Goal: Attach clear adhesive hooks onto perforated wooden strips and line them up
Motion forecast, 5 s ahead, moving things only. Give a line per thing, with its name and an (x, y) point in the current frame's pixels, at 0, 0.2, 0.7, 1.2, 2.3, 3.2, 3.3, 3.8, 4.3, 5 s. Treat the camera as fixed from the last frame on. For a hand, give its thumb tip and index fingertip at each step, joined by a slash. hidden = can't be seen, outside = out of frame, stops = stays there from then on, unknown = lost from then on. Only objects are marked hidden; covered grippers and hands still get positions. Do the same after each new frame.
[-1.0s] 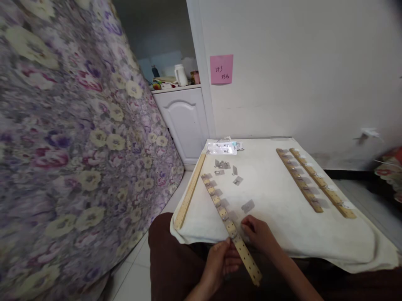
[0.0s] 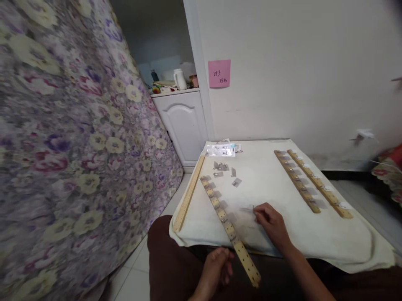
clear adhesive hook: (247, 211) (244, 216) (233, 243) (235, 245) (245, 251) (246, 253) stops
left hand: (229, 247)/(233, 258) (226, 242)/(232, 251) (229, 243)/(233, 252) (232, 248)/(236, 254) (237, 260)/(241, 260) (241, 258)/(246, 260) stops
right hand: (257, 212)/(254, 214) (253, 221)/(249, 223) (247, 245)/(235, 244) (246, 242)/(238, 239) (250, 248)/(249, 246) (251, 249)/(252, 249) (251, 249)/(251, 249) (251, 249)/(251, 249) (251, 254)/(251, 248) (251, 253)/(250, 248)

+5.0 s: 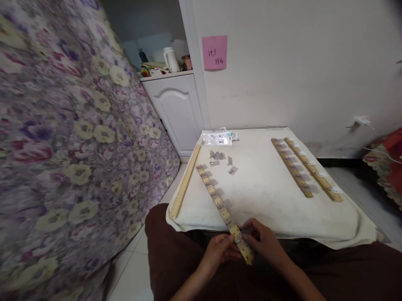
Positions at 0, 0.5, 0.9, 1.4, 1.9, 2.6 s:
right hand: (245, 236)/(244, 232) (245, 236)/(245, 232) (245, 236)/(245, 233) (247, 232)/(245, 230) (258, 237)/(257, 244) (247, 254)/(247, 257)

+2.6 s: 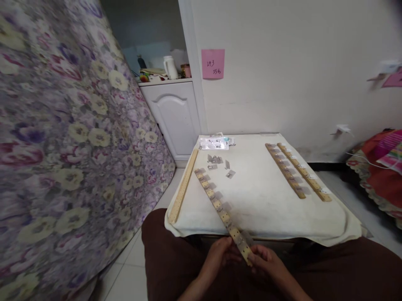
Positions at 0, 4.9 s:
perforated wooden strip with a row of hooks: (222, 213) (268, 173)
right hand: (249, 255)/(248, 259) (247, 200)/(246, 201)

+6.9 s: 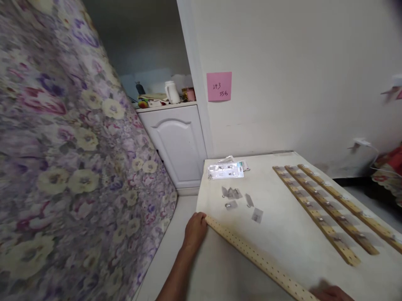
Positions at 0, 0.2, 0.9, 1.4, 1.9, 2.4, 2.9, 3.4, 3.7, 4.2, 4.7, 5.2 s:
pale perforated wooden strip: (258, 259) (253, 257) (251, 255) (252, 256) (240, 251) (233, 244) (231, 241) stops
clear adhesive hook: (257, 215) (257, 215) (258, 213) (257, 213) (218, 217) (208, 221) (210, 220) (211, 220) (209, 219) (210, 217) stops
left hand: (203, 220)/(208, 220) (205, 218)/(210, 220) (207, 219)/(208, 219) (205, 222)/(206, 220) (204, 224)/(208, 222) (204, 233)/(207, 225) (207, 231)/(209, 222) (206, 230)/(209, 222) (205, 229)/(208, 221) (207, 228)/(209, 223) stops

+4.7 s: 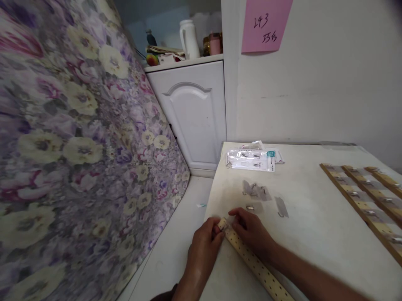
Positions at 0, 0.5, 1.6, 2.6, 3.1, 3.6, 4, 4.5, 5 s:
pale perforated wooden strip: (254, 263) (255, 262) (255, 262) (256, 264) (256, 267) (261, 273) (261, 264) stops
left hand: (222, 233)/(223, 225) (222, 233)/(223, 226) (223, 233)/(224, 227) (225, 237)/(222, 220) (223, 237)/(223, 221) (218, 237)/(223, 221) (222, 229)/(229, 217) (221, 224)/(224, 211) (219, 220)/(221, 211)
right hand: (237, 224)/(230, 217) (237, 224)/(231, 217) (232, 227)/(230, 217) (239, 222)/(235, 209) (243, 235)/(248, 237) outside/(283, 296) (278, 297)/(281, 291) (264, 216)/(259, 205) (264, 214)/(260, 205)

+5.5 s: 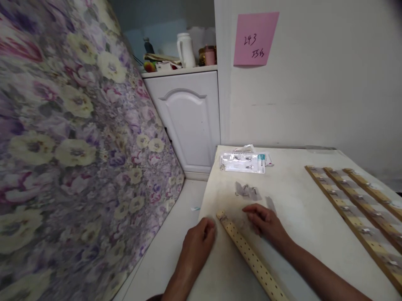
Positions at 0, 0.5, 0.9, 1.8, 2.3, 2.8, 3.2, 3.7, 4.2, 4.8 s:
clear adhesive hook: (242, 219) (236, 232) stops
left hand: (213, 229)/(215, 232) (227, 248)/(229, 249) (230, 245)/(234, 248) (231, 243)/(233, 247) (230, 243)/(232, 247) stops
right hand: (248, 214)/(244, 213) (242, 228)/(239, 226) (243, 229)/(239, 227) (245, 230)/(239, 228) (243, 230)/(239, 228) (242, 233)/(239, 228) (242, 234)/(240, 230) (241, 234)/(239, 228) (242, 233)/(238, 227) (245, 227)/(241, 220)

